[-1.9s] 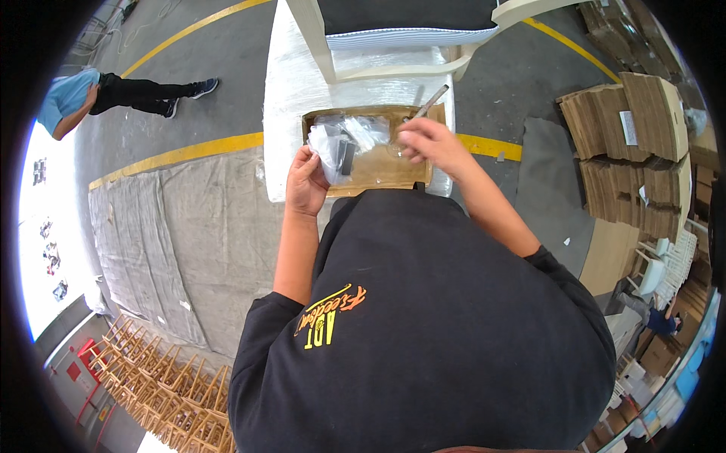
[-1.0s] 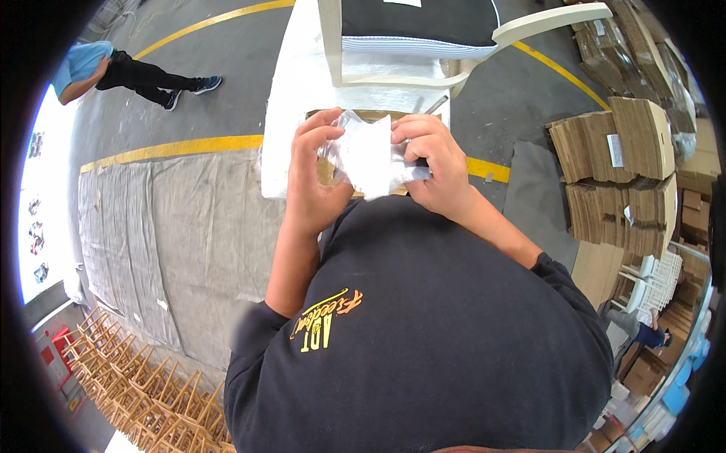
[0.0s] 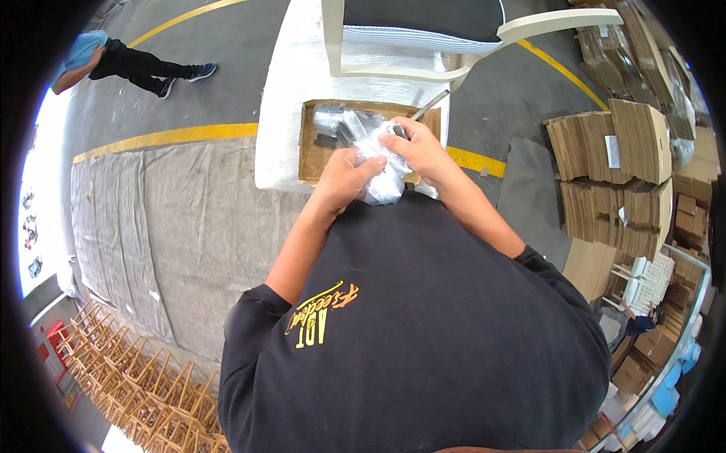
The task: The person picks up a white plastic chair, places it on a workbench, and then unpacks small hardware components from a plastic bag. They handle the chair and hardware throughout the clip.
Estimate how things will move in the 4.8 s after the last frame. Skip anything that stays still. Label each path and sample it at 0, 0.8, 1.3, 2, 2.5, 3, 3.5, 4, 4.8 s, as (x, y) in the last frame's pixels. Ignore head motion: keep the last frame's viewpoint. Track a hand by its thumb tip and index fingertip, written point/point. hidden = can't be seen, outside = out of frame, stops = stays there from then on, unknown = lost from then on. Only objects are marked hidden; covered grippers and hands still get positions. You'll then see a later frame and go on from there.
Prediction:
clear plastic hardware bags (bunch): (381, 156) (390, 134) (427, 135) (408, 131) (365, 136) (376, 122) (383, 106) (378, 102) (366, 149)
clear plastic hardware packet: hidden (380, 176) (331, 143) (335, 117) hidden hidden hidden hidden hidden
left hand: (384, 160)/(384, 165) (371, 161)/(367, 168) (329, 135)/(320, 139) (347, 128)/(355, 137) (348, 130)/(349, 131) (343, 108)/(354, 118) (324, 103)/(343, 105) (359, 104)/(367, 96) (359, 123)/(361, 116)
right hand: (381, 137)/(378, 134) (414, 101)/(417, 98) (442, 111)/(439, 114) (426, 118)/(423, 120) (385, 126)/(375, 123) (404, 119)/(392, 114) (417, 109)/(409, 99) (406, 116)/(400, 100) (385, 125)/(379, 122)

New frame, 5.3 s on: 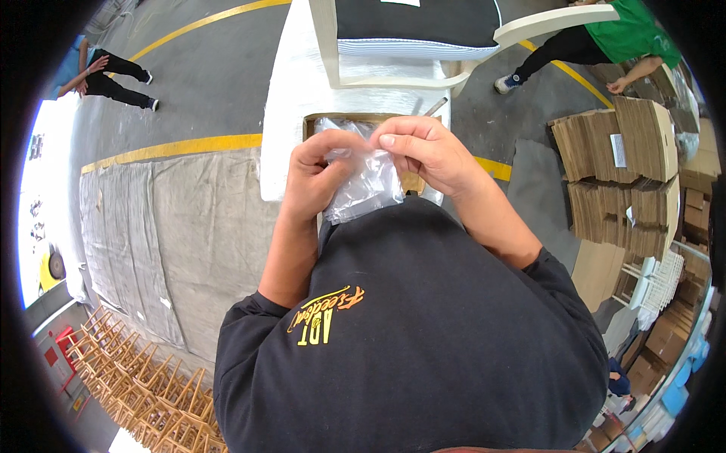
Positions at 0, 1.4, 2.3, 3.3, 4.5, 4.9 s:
clear plastic hardware bags (bunch): (365, 183) (364, 191) (366, 164) (382, 185) (363, 197) (351, 192)
left hand: (351, 159)/(360, 149) (355, 176)/(366, 166) (357, 159)/(365, 153) (386, 170)/(387, 163) (374, 176)/(379, 175) (349, 168)/(355, 165)
right hand: (386, 137)/(373, 146) (390, 177)/(392, 169) (392, 157)/(390, 154) (401, 167)/(399, 170) (388, 183)/(391, 175) (367, 169)/(369, 163)

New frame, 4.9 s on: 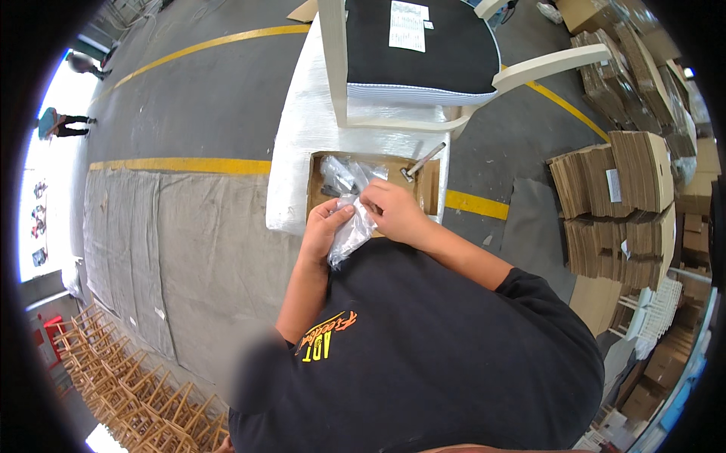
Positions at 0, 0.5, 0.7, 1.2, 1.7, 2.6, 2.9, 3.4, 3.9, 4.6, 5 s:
clear plastic hardware bags (bunch): (351, 230) (343, 222) (343, 210) (362, 191) (370, 196) (365, 220) (366, 229) (369, 232) (361, 244) (347, 234) (363, 232)
small clear bag of black strips: hidden hidden hidden hidden hidden hidden hidden hidden (351, 185) (365, 210) (367, 213)
left hand: (350, 208)/(356, 204) (341, 201)/(346, 200) (339, 192)/(344, 191) (350, 177)/(354, 178) (356, 195)/(354, 187) (363, 213)/(372, 219) (364, 217)/(369, 220) (366, 222)/(373, 222) (353, 228)/(360, 228) (356, 206)/(361, 210) (365, 211)/(366, 212)
right hand: (366, 209)/(368, 204) (435, 187)/(435, 189) (432, 189)/(434, 191) (366, 205)/(366, 198) (387, 184)/(380, 188) (369, 225)/(367, 225) (372, 232)/(374, 237) (377, 231)/(380, 237) (358, 192)/(374, 199) (368, 206)/(366, 210) (373, 216)/(375, 222)

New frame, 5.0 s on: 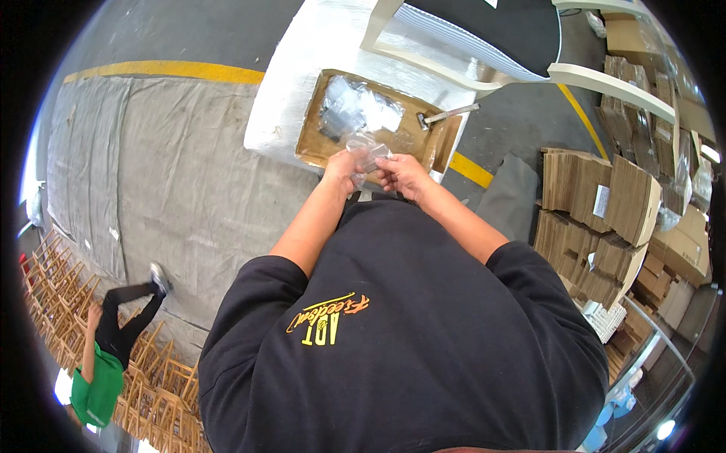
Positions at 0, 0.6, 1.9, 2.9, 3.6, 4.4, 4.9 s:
clear plastic hardware bags (bunch): (356, 172) (359, 172) (331, 134) (351, 165) (361, 154) (350, 172) (303, 186)
small clear bag of black strips: hidden hidden (355, 123) (366, 145) (377, 156) hidden hidden
left hand: (365, 149)/(365, 150) (363, 148)/(364, 158) (351, 123)/(344, 120) (366, 141)/(367, 138) (370, 139)/(369, 141) (351, 156)/(359, 154) (308, 164)/(303, 162)
right hand: (376, 158)/(376, 165) (379, 164)/(379, 175) (365, 120)/(361, 120) (375, 140)/(372, 140) (372, 151)/(376, 161) (371, 132)/(377, 147) (341, 129)/(348, 128)

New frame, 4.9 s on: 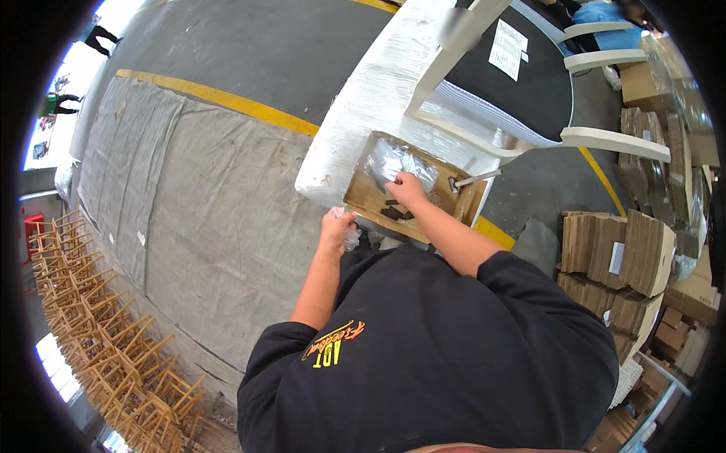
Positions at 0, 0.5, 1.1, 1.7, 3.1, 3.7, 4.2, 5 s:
clear plastic hardware bags (bunch): (347, 230) (390, 221) (396, 223) (394, 226) (346, 228) (354, 214) (397, 217) (386, 229)
small clear bag of black strips: (389, 172) (417, 211) (416, 211) (414, 215) hidden hidden hidden hidden
small clear bag of black strips: hidden hidden hidden hidden (385, 170) (396, 189) (414, 204) (394, 218)
left hand: (354, 211)/(349, 208) (405, 180)/(416, 200) (408, 198)/(409, 199) (405, 202)/(403, 207) (351, 209)/(347, 204) (363, 189)/(362, 190) (409, 191)/(409, 193) (389, 211)/(392, 212)
right hand: (386, 184)/(391, 185) (427, 205)/(415, 200) (424, 215)/(422, 213) (425, 217)/(424, 222) (380, 180)/(382, 187) (400, 185)/(399, 188) (426, 203)/(419, 206) (402, 209)/(407, 225)

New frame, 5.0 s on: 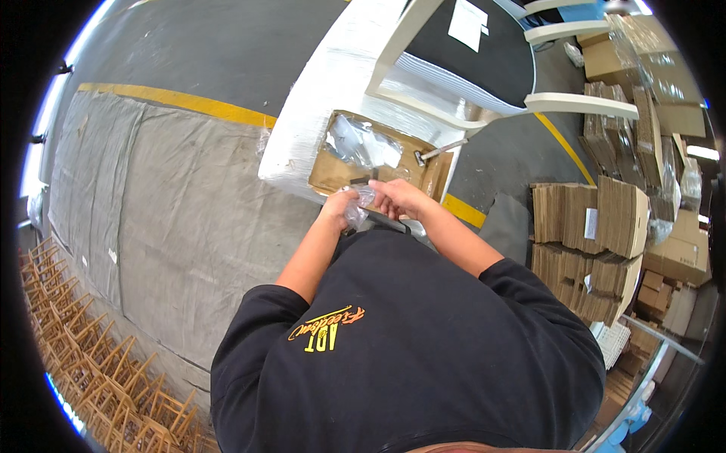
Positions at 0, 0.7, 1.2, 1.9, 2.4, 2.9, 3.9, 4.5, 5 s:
clear plastic hardware bags (bunch): (356, 208) (311, 217) (323, 212) (306, 224) (347, 176) (292, 175) (289, 213) (307, 176) (317, 154)
small clear bag of black strips: hidden (356, 144) (369, 149) (347, 137) (352, 184) (371, 179) hidden hidden hidden
small clear bag of black strips: hidden hidden hidden hidden hidden hidden (344, 138) (334, 165) (388, 183)
left hand: (358, 190)/(361, 191) (312, 194)/(311, 197) (328, 195)/(328, 190) (301, 183)/(303, 197) (349, 151)/(356, 153) (293, 164)/(296, 169) (293, 193)/(296, 201) (323, 171)/(308, 172) (316, 159)/(311, 153)
right hand: (372, 185)/(378, 201) (364, 131)/(370, 132) (379, 153)/(387, 152) (346, 143)/(356, 138) (345, 187)/(342, 193) (387, 175)/(383, 173) (346, 142)/(357, 128) (343, 165)/(347, 158) (397, 199)/(398, 199)

